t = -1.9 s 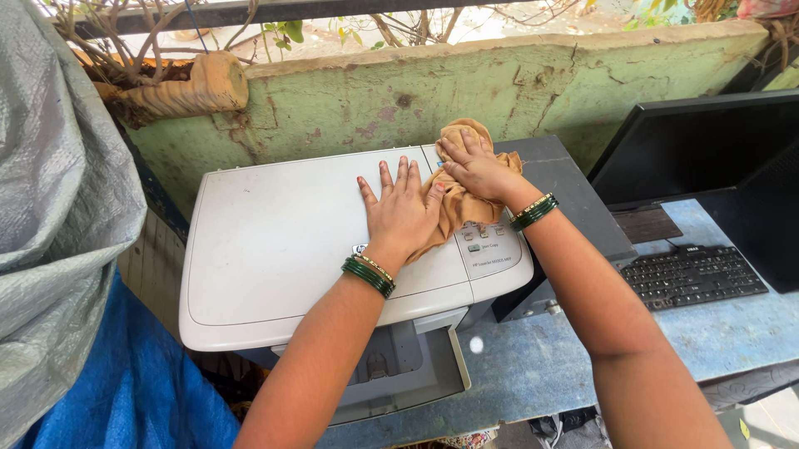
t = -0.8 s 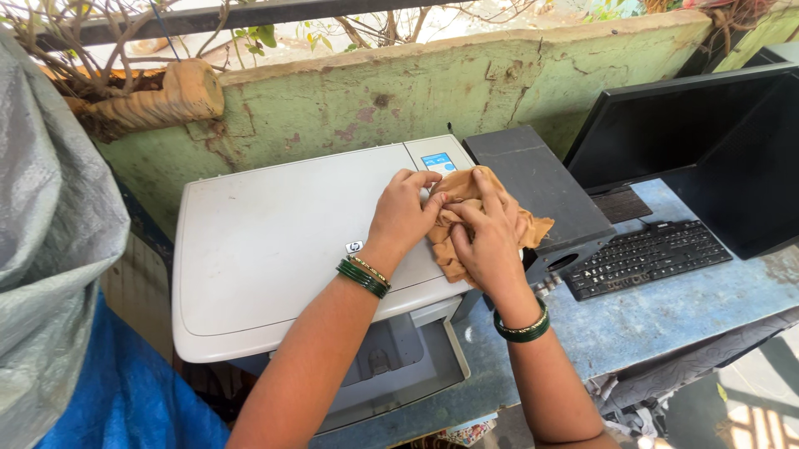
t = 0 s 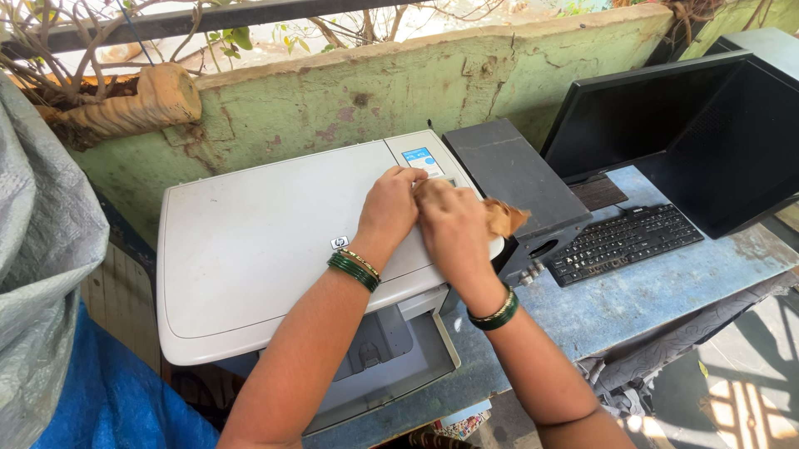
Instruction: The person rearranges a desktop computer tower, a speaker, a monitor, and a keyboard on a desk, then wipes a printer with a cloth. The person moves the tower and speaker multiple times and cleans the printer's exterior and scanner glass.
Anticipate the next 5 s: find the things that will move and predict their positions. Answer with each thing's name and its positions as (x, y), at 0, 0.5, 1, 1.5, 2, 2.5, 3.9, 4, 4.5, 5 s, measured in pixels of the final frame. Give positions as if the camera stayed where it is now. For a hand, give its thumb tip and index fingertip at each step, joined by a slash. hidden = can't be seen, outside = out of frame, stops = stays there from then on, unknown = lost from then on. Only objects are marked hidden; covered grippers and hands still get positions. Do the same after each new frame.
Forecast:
tan cleaning cloth: (477, 212) (480, 204) (485, 185) (492, 188) (497, 182) (508, 217) (518, 218) (519, 204) (509, 243) (393, 281)
left hand: (414, 187)/(423, 175) (413, 199)/(423, 176) (418, 198)/(420, 165) (461, 248)/(432, 174) (465, 251)/(435, 187) (464, 249)/(439, 212) (488, 259)/(437, 212) (492, 259)/(438, 214) (461, 282)/(423, 230) (320, 328)/(264, 286)
right hand: (426, 218)/(428, 191) (438, 207)/(429, 193) (439, 195)/(424, 186) (460, 214)/(442, 197) (477, 198)/(462, 182) (483, 245)/(467, 228) (504, 247)/(492, 236) (503, 222)/(490, 209) (475, 260)/(462, 243) (356, 312)/(341, 294)

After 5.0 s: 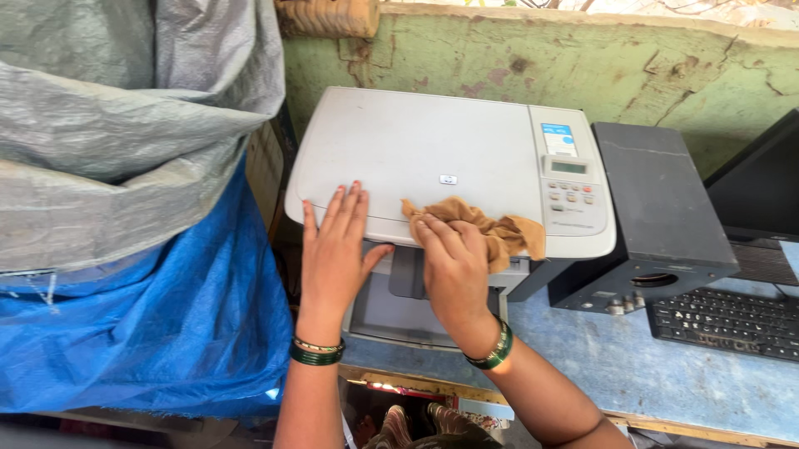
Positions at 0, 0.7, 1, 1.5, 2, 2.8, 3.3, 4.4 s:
tan cleaning cloth: (472, 229) (342, 209) (408, 242) (442, 242) (459, 240) (528, 214) (578, 46) outside
white printer scanner lid: (422, 165) (422, 165) (422, 165) (422, 165) (422, 165) (409, 151) (411, 66) outside
left hand: (390, 247)/(360, 190) (304, 250)/(271, 186) (336, 248)/(328, 205) (356, 246)/(350, 212) (389, 244)/(388, 220) (386, 216)/(380, 196) (390, 60)/(374, 45) outside
right hand: (427, 243)/(420, 220) (296, 246)/(279, 219) (373, 265)/(354, 248) (393, 259)/(381, 244) (401, 252)/(407, 235) (456, 221)/(458, 200) (478, 58)/(481, 40) outside

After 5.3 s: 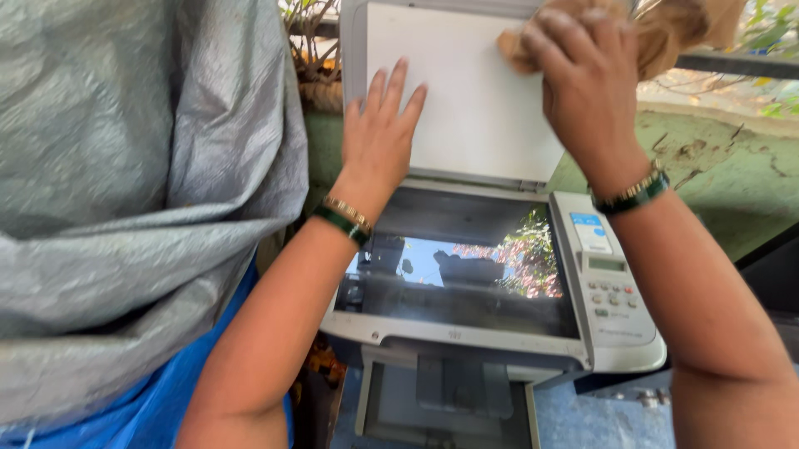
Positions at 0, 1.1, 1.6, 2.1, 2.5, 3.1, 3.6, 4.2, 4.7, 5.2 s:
tan cleaning cloth: (624, 35) (384, 211) (377, 258) (357, 254) (356, 191) (406, 205) (474, 219) (505, 233) (516, 245) (529, 233)
white printer scanner lid: (459, 85) (457, 108) stops
left hand: (396, 126)/(424, 78) (305, 249)/(323, 206) (324, 253)/(337, 208) (282, 254)/(298, 199) (362, 250)/(317, 211) (405, 243)/(380, 193) (456, 263)/(439, 197) (518, 257)/(492, 207) (522, 276)/(509, 225) (538, 254)/(522, 211)
right hand: (552, 64)/(534, 41) (364, 244)/(350, 208) (374, 308)/(339, 287) (347, 300)/(317, 272) (341, 221)/(322, 192) (392, 235)/(376, 205) (442, 249)/(436, 212) (537, 297)/(530, 269) (539, 295)/(550, 263) (549, 299)/(557, 275)

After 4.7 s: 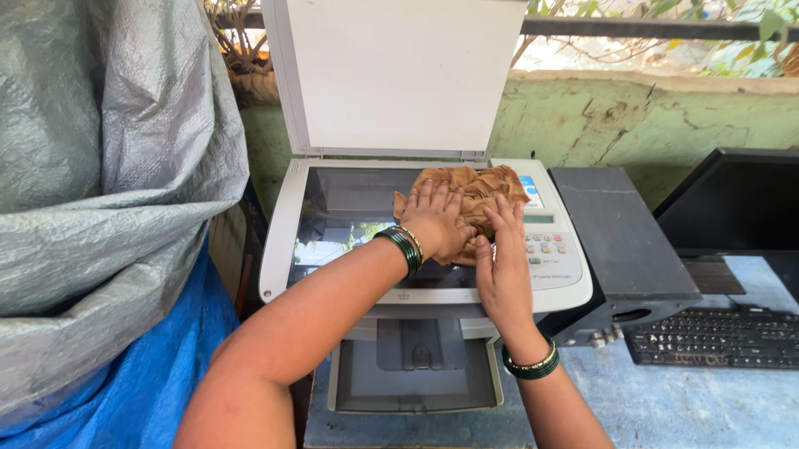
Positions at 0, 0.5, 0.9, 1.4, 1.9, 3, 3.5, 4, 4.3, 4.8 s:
tan cleaning cloth: (464, 203) (476, 192) (477, 216) (461, 225) (457, 198) (484, 268) (362, 274) (371, 283) (282, 279) (337, 291)
left hand: (472, 230)/(457, 186) (485, 210)/(469, 173) (487, 241)/(480, 202) (413, 244)/(404, 205) (413, 254)/(396, 220) (405, 252)/(395, 221) (307, 274)/(301, 250) (290, 302)/(293, 279) (218, 326)/(234, 268) (289, 316)/(284, 275)
right hand: (481, 239)/(487, 209) (489, 241)/(494, 218) (485, 239)/(488, 218) (415, 249)/(427, 220) (427, 218)/(432, 188) (458, 281)/(467, 259) (335, 310)/(330, 278) (369, 318)/(353, 293) (270, 323)/(252, 296) (332, 335)/(310, 302)

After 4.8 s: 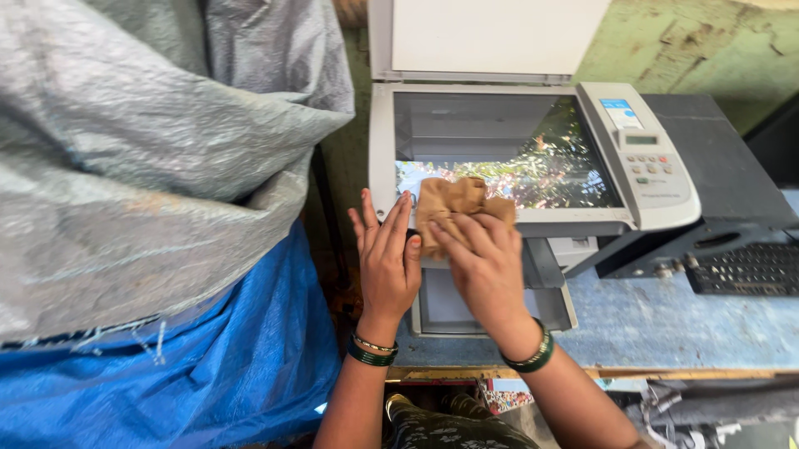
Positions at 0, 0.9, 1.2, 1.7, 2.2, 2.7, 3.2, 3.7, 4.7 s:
tan cleaning cloth: (459, 212) (590, 229) (611, 194) (588, 155) (703, 215) (666, 163) (665, 156) (674, 151) (684, 161)
left hand: (417, 234)/(408, 195) (525, 241)/(515, 216) (576, 232)/(578, 201) (571, 180)/(566, 158) (618, 181)/(608, 159) (637, 183)/(614, 155) unknown
right hand: (452, 254)/(435, 222) (565, 253)/(556, 231) (583, 230)/(590, 198) (568, 181)/(568, 158) (717, 211)/(705, 206) (652, 161)/(643, 143) (657, 160)/(640, 148) (661, 160)/(644, 151) (674, 171)/(666, 155)

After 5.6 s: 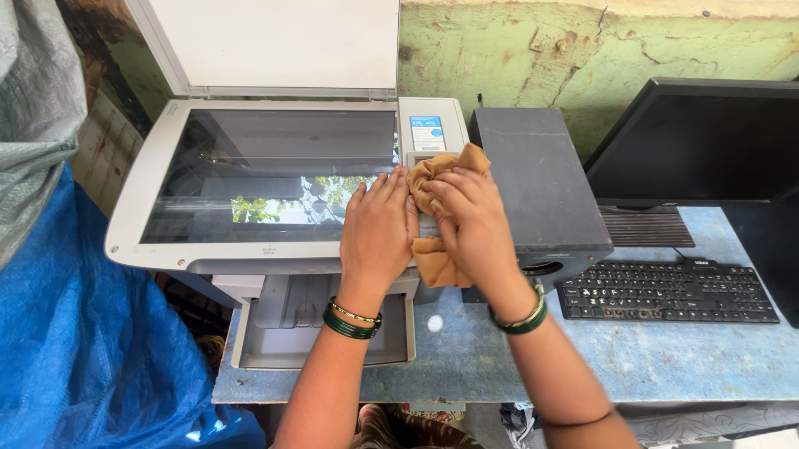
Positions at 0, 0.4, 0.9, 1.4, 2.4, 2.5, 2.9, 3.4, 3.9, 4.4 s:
tan cleaning cloth: (446, 206) (458, 222) (467, 211) (462, 214) (349, 270) (320, 281) (152, 264) (156, 199) (181, 116) (76, 195)
left hand: (408, 201)/(403, 170) (448, 228)/(434, 174) (467, 202)/(453, 167) (462, 208)/(450, 171) (322, 284)/(324, 251) (295, 285)/(297, 251) (91, 300)/(116, 237) (115, 199)/(91, 169) (72, 179)/(90, 147) outside/(14, 158)
right hand: (434, 208)/(428, 180) (446, 249)/(459, 183) (539, 231)/(526, 172) (503, 229)/(481, 180) (308, 307)/(323, 260) (278, 326)/(290, 271) (200, 286)/(137, 255) (146, 242)/(123, 205) (158, 137)/(139, 109) (101, 248)/(54, 217)

